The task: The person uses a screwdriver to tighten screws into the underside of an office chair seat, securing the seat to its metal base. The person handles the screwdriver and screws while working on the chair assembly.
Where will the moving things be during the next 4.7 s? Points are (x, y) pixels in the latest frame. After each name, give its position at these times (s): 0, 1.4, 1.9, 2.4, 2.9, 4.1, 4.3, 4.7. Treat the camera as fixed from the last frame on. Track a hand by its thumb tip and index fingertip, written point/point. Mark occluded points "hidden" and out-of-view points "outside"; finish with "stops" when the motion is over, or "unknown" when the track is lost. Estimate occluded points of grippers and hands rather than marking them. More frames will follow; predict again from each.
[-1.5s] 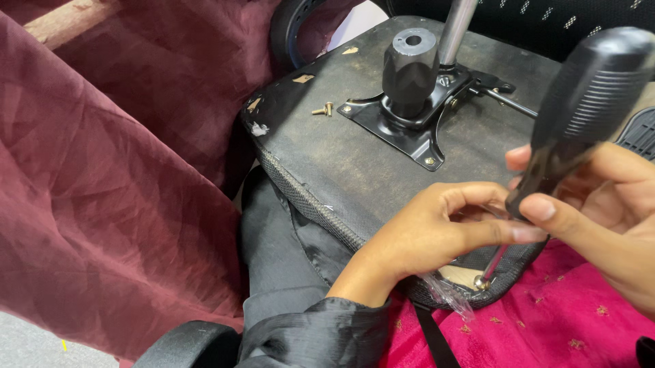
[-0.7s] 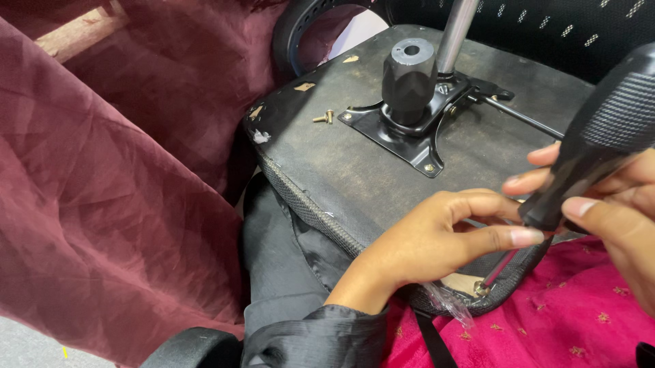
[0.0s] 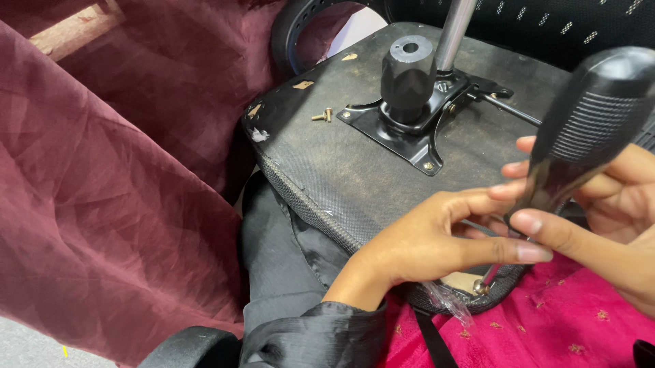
left hand: (533, 256)/(542, 207) (521, 235)/(526, 227) (527, 244)/(503, 240) (517, 239)/(528, 200) (527, 246)/(502, 231) (526, 245)/(527, 204) (524, 242)/(528, 217) (519, 237)/(521, 223)
right hand: (529, 221)/(529, 151) (548, 208)/(532, 165) (532, 213)/(526, 166) (553, 203)/(526, 172) (533, 210)/(527, 166) (537, 210)/(523, 168) (546, 209)/(527, 166) (536, 209)/(531, 169)

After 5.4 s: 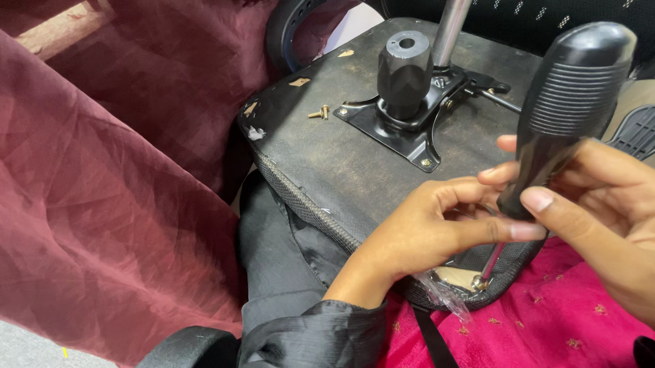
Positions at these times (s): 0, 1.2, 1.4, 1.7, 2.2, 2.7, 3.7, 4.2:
black-handled screwdriver: (545, 148) (543, 159) (534, 161) (517, 158) (518, 165) (556, 154) (545, 159) (558, 157)
left hand: (511, 230)/(518, 218) (519, 247)/(498, 245) (512, 244)/(494, 240) (508, 240)/(487, 239) (507, 251)/(503, 236) (520, 240)/(516, 238) (511, 238)/(502, 235) (514, 239)/(514, 229)
right hand: (537, 195)/(511, 147) (508, 218)/(509, 170) (503, 218)/(504, 164) (496, 213)/(491, 164) (497, 217)/(491, 168) (526, 206)/(525, 161) (524, 213)/(516, 171) (522, 213)/(524, 164)

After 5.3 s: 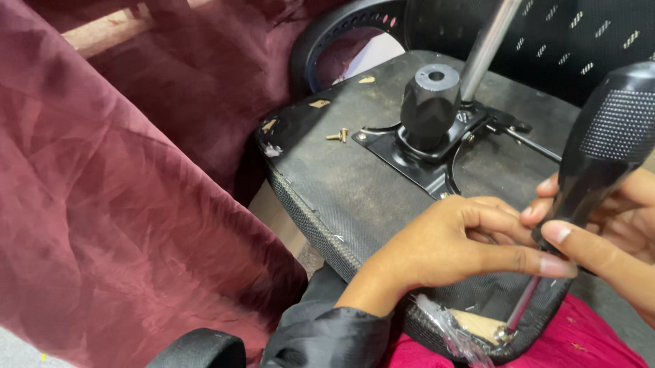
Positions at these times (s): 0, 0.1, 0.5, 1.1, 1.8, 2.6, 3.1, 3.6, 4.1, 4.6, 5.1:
black-handled screwdriver: (580, 191) (586, 192) (561, 193) (592, 200) (595, 202) (599, 199) (599, 197) (599, 202) (585, 197) (599, 199) (594, 196)
left hand: (537, 267)/(534, 257) (535, 269)/(534, 252) (526, 268)/(529, 257) (538, 283)/(545, 263) (551, 288)/(549, 270) (542, 280)/(546, 275) (546, 274)/(542, 260) (546, 275)/(547, 266) (542, 270)/(526, 269) (544, 279)/(548, 269) (550, 273)/(551, 242)
right hand: (555, 230)/(553, 192) (547, 230)/(547, 193) (530, 248)/(537, 183) (556, 248)/(557, 198) (559, 252)/(570, 194) (551, 260)/(552, 218) (576, 255)/(553, 215) (547, 258)/(558, 208) (548, 265)/(555, 208) (545, 255)/(569, 195) (581, 251)/(561, 195)

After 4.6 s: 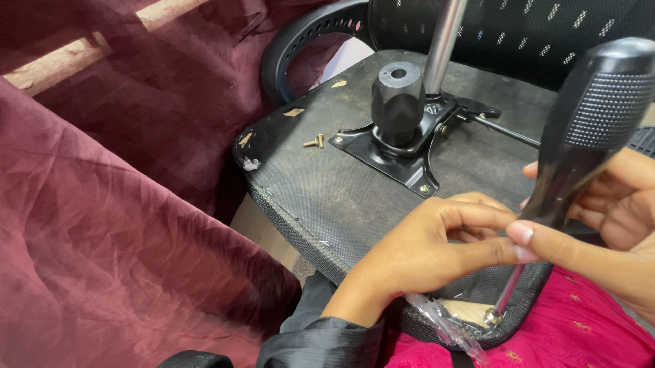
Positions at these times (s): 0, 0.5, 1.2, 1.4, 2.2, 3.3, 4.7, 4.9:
black-handled screwdriver: (563, 174) (559, 172) (541, 169) (534, 167) (541, 165) (535, 170) (547, 173) (548, 171)
left hand: (519, 257)/(523, 247) (523, 250)/(523, 221) (520, 241)/(519, 233) (513, 238)/(512, 228) (513, 233)/(519, 217) (517, 236)/(528, 227) (527, 244)/(529, 232) (527, 245)/(522, 244)
right hand: (522, 234)/(538, 174) (555, 227)/(531, 175) (537, 218)/(525, 171) (530, 226)/(521, 175) (540, 207)/(515, 170) (530, 214)/(520, 170) (527, 222)/(525, 192) (535, 218)/(521, 177)

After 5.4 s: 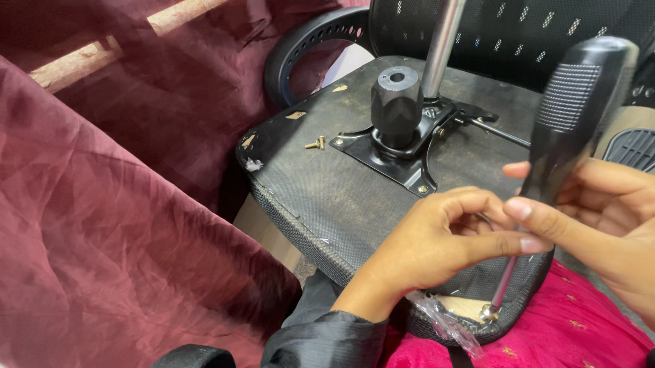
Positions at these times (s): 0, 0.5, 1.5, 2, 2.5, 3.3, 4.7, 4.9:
black-handled screwdriver: (549, 169) (559, 169) (553, 175) (523, 176) (554, 168) (554, 174) (559, 171) (565, 173)
left hand: (524, 243)/(513, 240) (522, 235)/(520, 225) (506, 239)/(508, 224) (513, 245)/(508, 204) (523, 239)/(520, 217) (525, 244)/(518, 232) (522, 248)/(511, 231) (524, 255)/(512, 235)
right hand: (521, 213)/(516, 174) (565, 200)/(536, 156) (517, 213)/(511, 171) (518, 211)/(506, 177) (527, 197)/(527, 172) (533, 194)/(525, 177) (546, 202)/(531, 163) (558, 208)/(537, 173)

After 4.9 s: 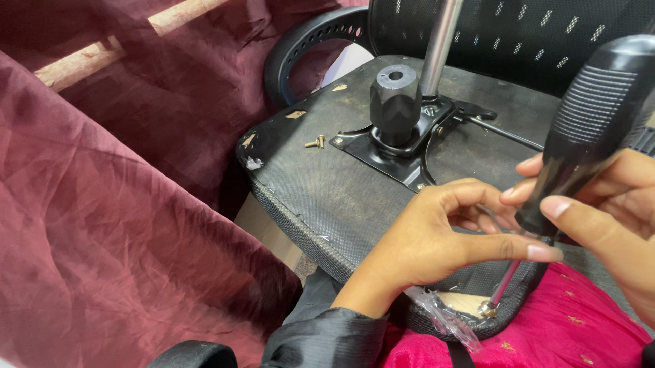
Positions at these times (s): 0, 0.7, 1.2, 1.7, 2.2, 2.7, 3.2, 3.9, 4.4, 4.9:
black-handled screwdriver: (563, 171) (565, 170) (528, 188) (543, 181) (544, 185) (509, 189) (506, 193) (521, 191) (537, 175) (547, 182)
brass screw: (486, 309) (486, 309) (486, 309) (486, 309) (488, 299) (485, 296) (463, 258) (430, 214) stops
left hand: (523, 252)/(511, 232) (523, 247)/(520, 240) (523, 263)/(504, 243) (526, 259)/(508, 243) (501, 337)/(493, 294) (492, 310)/(484, 287) (482, 255)/(472, 246) (441, 215)/(423, 183) (443, 195)/(369, 159) (432, 187)/(371, 162)
right hand: (557, 205)/(536, 171) (528, 218)/(525, 176) (513, 235)/(516, 197) (531, 213)/(535, 183) (536, 198)/(539, 177) (503, 176)/(503, 180) (497, 181)/(498, 181) (519, 172)/(515, 181) (534, 155)/(533, 173) (557, 156)/(543, 171)

